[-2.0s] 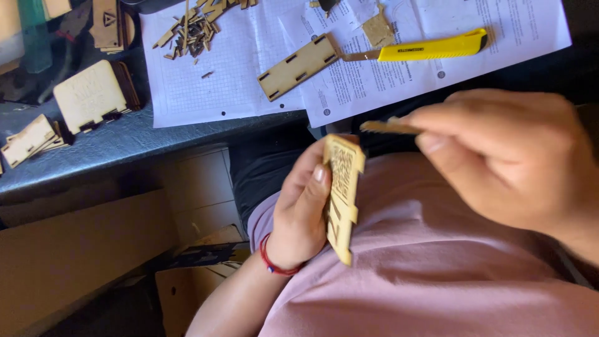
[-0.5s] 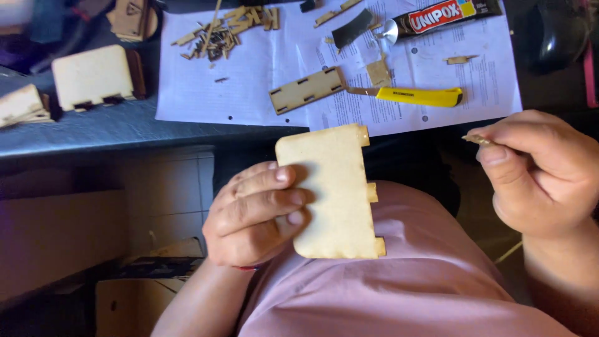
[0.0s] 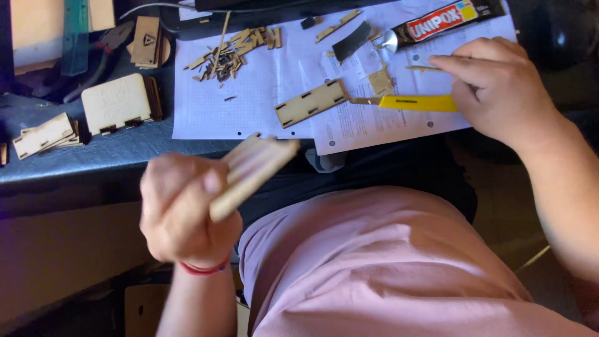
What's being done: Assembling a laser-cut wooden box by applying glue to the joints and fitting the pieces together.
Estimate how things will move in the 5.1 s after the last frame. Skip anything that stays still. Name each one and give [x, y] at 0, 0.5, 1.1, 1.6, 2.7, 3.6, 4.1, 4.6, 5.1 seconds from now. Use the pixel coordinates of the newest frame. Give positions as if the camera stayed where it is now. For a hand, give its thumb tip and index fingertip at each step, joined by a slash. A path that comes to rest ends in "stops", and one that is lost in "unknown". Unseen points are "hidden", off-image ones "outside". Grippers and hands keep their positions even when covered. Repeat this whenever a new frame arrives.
wooden panel engraved with QR code and 27: [251, 174] [303, 62] [287, 70] [309, 78] [307, 82] [308, 84] [308, 86] [311, 81] [298, 72]
thin wooden glue stick: [431, 68] [440, 70] [458, 74] stops
left hand: [218, 192]/[214, 178] [286, 64]/[285, 45] [274, 73]/[268, 93] [279, 90]/[281, 87] [281, 95]/[281, 91] [280, 96]/[280, 94] [281, 97]/[279, 94] [278, 98]/[279, 93] [267, 87]/[268, 80]
right hand: [464, 74]/[433, 61] [389, 40]/[373, 25] [326, 69]/[319, 78] [343, 59]/[324, 54] [337, 62]/[324, 60] [358, 67]/[352, 79] [354, 68]/[350, 78] [335, 75]/[325, 47] [346, 130]/[338, 133]

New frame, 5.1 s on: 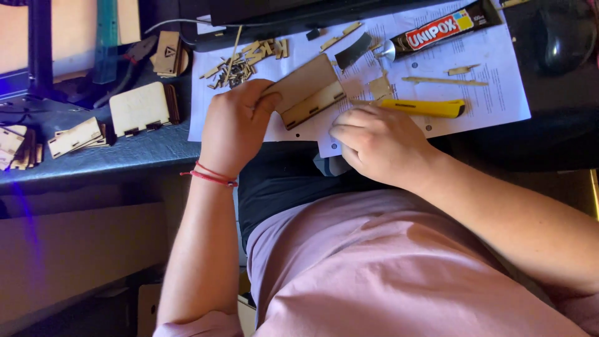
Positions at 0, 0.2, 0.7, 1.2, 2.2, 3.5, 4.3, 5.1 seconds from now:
wooden panel engraved with QR code and 27: [301, 81] [280, 71] [329, 158] [338, 216] [350, 227] [309, 210] [229, 199] [239, 208]
narrow slotted wooden base: [314, 105] [294, 90] [320, 118] [331, 172] [344, 183] [300, 172] [226, 171] [253, 184]
left hand: [272, 94]/[274, 88] [244, 91]/[242, 81] [287, 180]/[292, 170] [323, 282]/[298, 173] [328, 295]/[318, 174] [304, 276]/[255, 158] [220, 226]/[222, 166] [205, 225]/[246, 158]
right hand: [345, 134]/[338, 136] [346, 133]/[338, 136] [358, 215]/[364, 89] [382, 278]/[361, 145] [385, 283]/[378, 171] [348, 245]/[360, 139] [270, 122]/[271, 122] [223, 148]/[222, 150]

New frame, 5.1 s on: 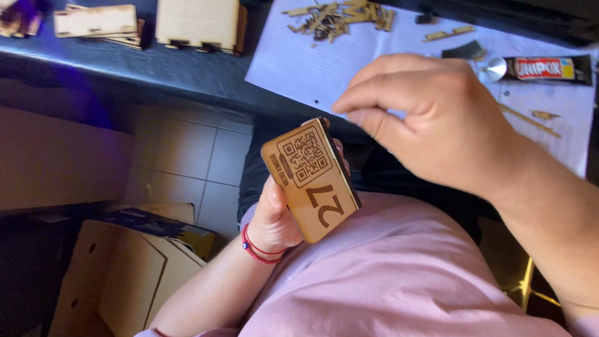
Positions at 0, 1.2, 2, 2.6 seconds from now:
wooden panel engraved with QR code and 27: [310, 183] [340, 189] [318, 189] [330, 186]
narrow slotted wooden base: [339, 161] [360, 169] [362, 180] [373, 180]
left hand: [279, 192]/[323, 128] [324, 209]/[342, 133] [281, 193]/[364, 121] [290, 187]/[380, 119]
right hand: [342, 110]/[339, 112] [371, 153]/[365, 165] [471, 238]/[454, 227] [549, 234]/[525, 221]

